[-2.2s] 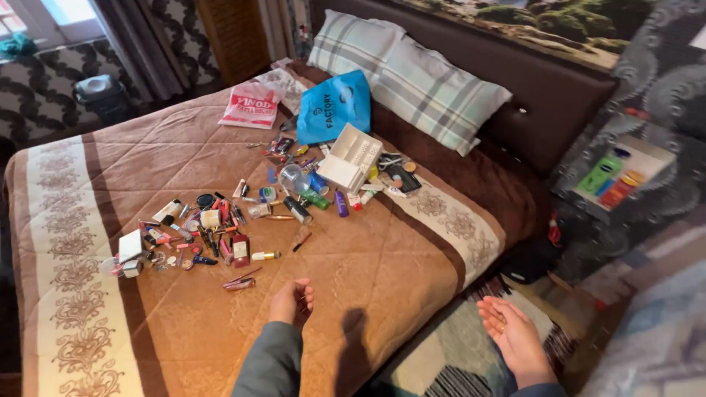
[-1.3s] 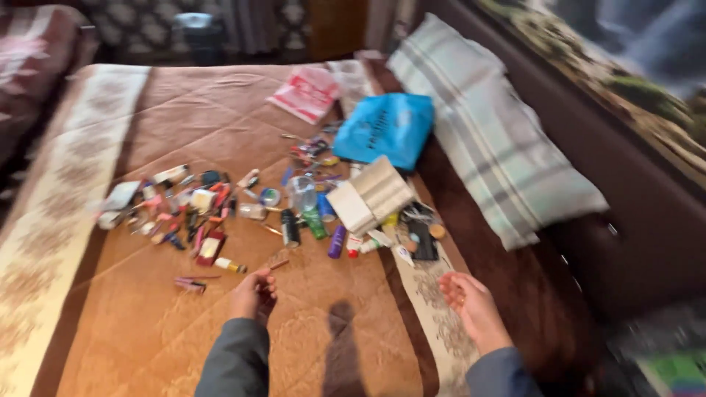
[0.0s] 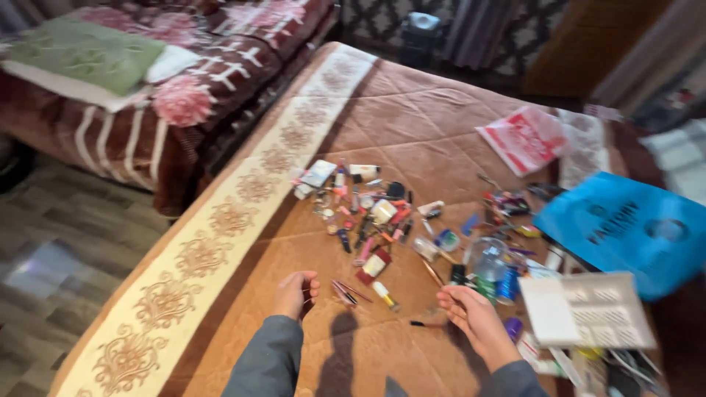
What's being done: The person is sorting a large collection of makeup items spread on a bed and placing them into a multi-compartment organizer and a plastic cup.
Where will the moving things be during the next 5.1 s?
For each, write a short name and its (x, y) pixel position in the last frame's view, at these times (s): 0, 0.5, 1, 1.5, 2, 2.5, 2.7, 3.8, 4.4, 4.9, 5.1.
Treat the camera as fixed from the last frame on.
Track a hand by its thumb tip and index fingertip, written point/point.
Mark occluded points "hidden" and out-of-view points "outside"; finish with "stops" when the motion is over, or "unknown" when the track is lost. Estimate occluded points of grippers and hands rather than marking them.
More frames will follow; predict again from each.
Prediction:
white multi-compartment organizer: (585, 311) (585, 311) (585, 311) (585, 311) (585, 311) (585, 311) (575, 314) (559, 267) (407, 310) (310, 377) (287, 381)
left hand: (305, 280)/(314, 276) (279, 281)/(285, 274) (299, 304)/(304, 299) (367, 293)/(371, 288) (458, 275)/(459, 271) (465, 283)/(472, 281) (458, 287)/(465, 285) (428, 304)/(428, 297) (402, 355)/(362, 346) outside outside
right hand: (454, 289)/(443, 290) (360, 248)/(354, 252) (354, 261)/(350, 265) (437, 264)/(431, 267) (556, 275)/(558, 267) (556, 297)/(556, 298) (548, 297)/(551, 303) (559, 244)/(556, 247) (387, 289)/(384, 288) (322, 344)/(311, 345) (347, 320)/(340, 301)

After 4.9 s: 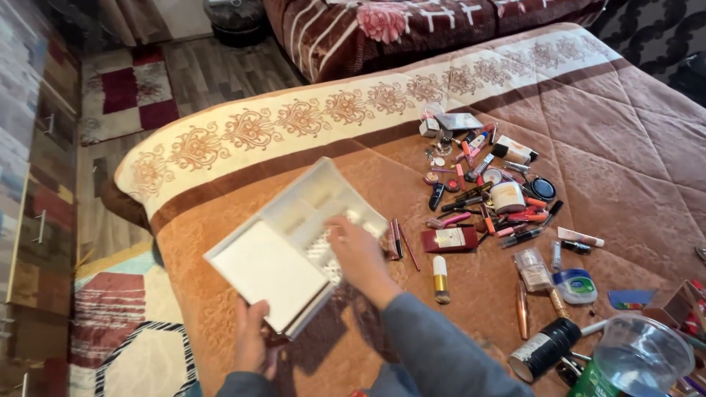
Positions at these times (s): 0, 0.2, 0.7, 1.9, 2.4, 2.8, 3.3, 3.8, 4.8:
white multi-compartment organizer: (298, 245) (278, 234) (315, 256) (350, 258) (356, 242) (355, 241) (351, 243) (364, 217) (365, 206)
small white organizer drawer: (310, 308) (297, 291) (317, 316) (336, 320) (333, 297) (345, 325) (343, 332) (354, 290) (310, 330)
bunch of maroon lip cosmetics: (395, 240) (396, 228) (409, 235) (504, 276) stops
left hand: (267, 304)/(255, 285) (252, 296)/(244, 279) (275, 306)/(269, 291) (319, 319)/(312, 294) (319, 290)/(319, 280) (318, 292)/(317, 278) (311, 293)/(298, 263) (325, 253)/(314, 235) (285, 307)/(276, 291)
right hand: (335, 231)/(325, 226) (381, 253)/(389, 230) (413, 261)/(398, 241) (349, 300)/(350, 312) (354, 292)/(353, 299) (376, 345)/(375, 350) (374, 345)/(375, 360) (384, 310)/(384, 318) (348, 333)/(355, 317)

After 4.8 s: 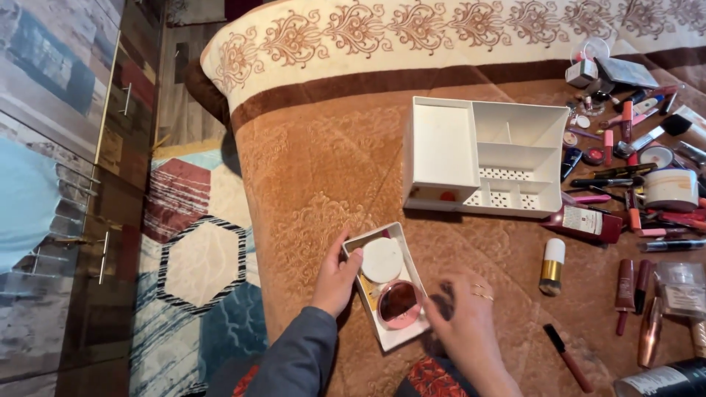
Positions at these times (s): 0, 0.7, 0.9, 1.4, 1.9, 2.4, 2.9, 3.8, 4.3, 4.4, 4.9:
shiny pink round compact: (399, 303) (440, 283) (455, 281) (456, 287) stops
white round compact: (381, 259) (381, 259) (381, 259) (381, 259) (380, 270) (393, 260) (478, 260) (486, 268) stops
white pin wheel with label: hidden (397, 311) (397, 311) (397, 313) (324, 256) (321, 266) (329, 265) (316, 265) (337, 266) (355, 266) (394, 280)
white pin wheel with black pins: hidden hidden hidden hidden hidden (374, 275) (374, 275) (371, 276) (410, 263) (407, 268) (374, 266)
left hand: (359, 251)/(350, 229) (366, 258)/(345, 235) (361, 262)/(342, 242) (391, 304)/(376, 305) (312, 257)/(305, 257) (310, 261)/(307, 260) (317, 262)/(312, 261) (303, 264)/(299, 260) (320, 269)/(325, 269) (337, 267)/(342, 266) (373, 274)/(380, 271)
right hand: (425, 301)/(437, 286) (449, 286)/(457, 282) (469, 278)/(471, 278) (478, 288)/(489, 274) (392, 289)/(392, 267) (380, 279)/(404, 232) (461, 267)/(494, 244) (375, 296)/(383, 258) (422, 267)/(419, 273) (420, 273)/(414, 283) (426, 274)/(414, 266)

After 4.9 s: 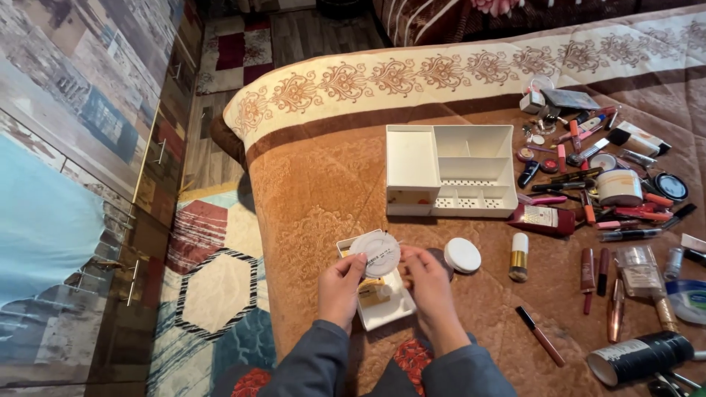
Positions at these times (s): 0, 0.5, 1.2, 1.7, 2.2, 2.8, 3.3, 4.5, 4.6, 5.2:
white pin wheel with label: (377, 254) (384, 267) (364, 256) (381, 250) (492, 281) (500, 289) stops
white pin wheel with black pins: (362, 247) (362, 266) (339, 256) (347, 255) (354, 256) (387, 271) stops
left hand: (362, 256)/(369, 257) (351, 257)/(366, 263) (350, 264)/(347, 262) (354, 264)/(350, 252) (343, 265)/(322, 236) (373, 275)/(369, 262) stops
right hand: (406, 255)/(397, 250) (399, 253)/(398, 247) (433, 253)/(432, 245) (402, 261)/(398, 256) (511, 278)/(511, 284) (437, 250)/(439, 246) (420, 252)/(415, 245) (416, 255)/(419, 255) (414, 256)/(417, 257) (413, 253)/(415, 247)

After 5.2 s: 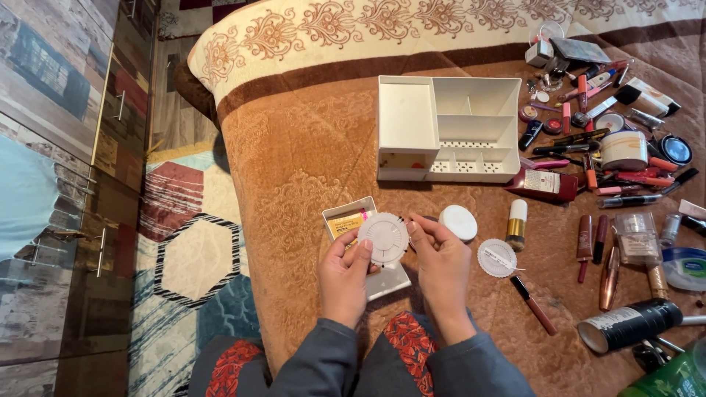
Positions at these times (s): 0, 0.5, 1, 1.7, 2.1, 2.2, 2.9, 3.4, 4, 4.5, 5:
white pin wheel with black pins: (383, 238) (387, 237) (374, 228) (313, 239) (306, 241) (305, 241) (310, 244) (312, 241) (366, 238) (354, 232) (354, 232)
yellow sachet: (347, 228) (347, 228) (347, 228) (347, 228) (347, 228) (341, 237) (370, 209) (346, 234) (352, 250) stops
left hand: (369, 244)/(362, 230) (374, 242)/(367, 229) (360, 238)/(349, 223) (298, 247)/(291, 241) (290, 248)/(284, 242) (290, 248)/(285, 243) (293, 250)/(289, 245) (296, 248)/(292, 243) (340, 248)/(331, 235) (340, 254)/(330, 251) (333, 255)/(332, 250)
right hand: (410, 223)/(413, 216) (411, 225)/(413, 212) (429, 221)/(425, 205) (384, 278)/(382, 264) (358, 280)/(350, 232) (358, 286)/(345, 235) (405, 220)/(400, 205) (364, 272)/(349, 244) (375, 234)/(380, 220) (447, 224)/(447, 210) (440, 228)/(474, 216)

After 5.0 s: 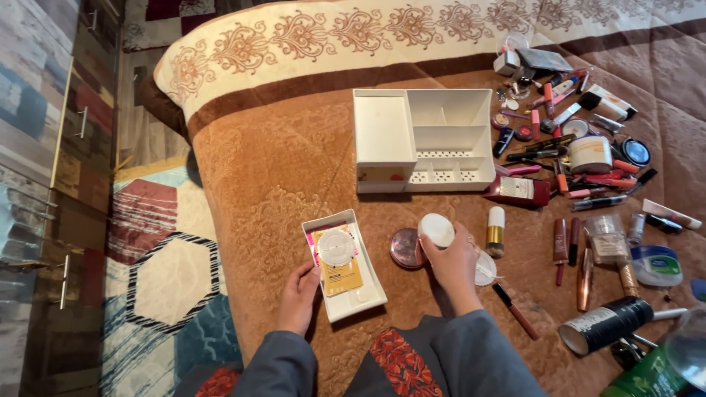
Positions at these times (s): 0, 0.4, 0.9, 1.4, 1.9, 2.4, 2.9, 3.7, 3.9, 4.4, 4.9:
small white organizer drawer: (344, 266) (344, 266) (344, 266) (344, 266) (344, 266) (344, 267) (342, 262) (395, 220) (399, 216) (395, 199) (392, 177)
shiny pink round compact: (406, 248) (406, 248) (403, 244) (406, 247) (345, 278) (400, 222) stops
white round compact: (436, 230) (337, 246) (336, 242) (336, 242) (336, 242) (336, 242) (336, 242) (336, 242) (336, 242) (336, 242) hidden
left hand: (316, 271)/(315, 265) (319, 274)/(316, 264) (321, 273)/(318, 264) (321, 274)/(317, 264) (321, 273)/(318, 263) (319, 273)/(316, 264) (315, 266)/(313, 260) (349, 220)/(347, 215) (329, 198)/(336, 191) (356, 154)/(353, 164) (363, 156)/(353, 165)
right hand: (423, 237)/(455, 223) (335, 268)/(345, 227) (394, 239)/(406, 213) (396, 263)/(420, 229) (328, 291)/(362, 251) (406, 255)/(407, 239) (451, 265)/(459, 243) (421, 250)/(410, 228) (423, 245)/(410, 223) (413, 216)/(406, 202) (401, 194)/(389, 207)

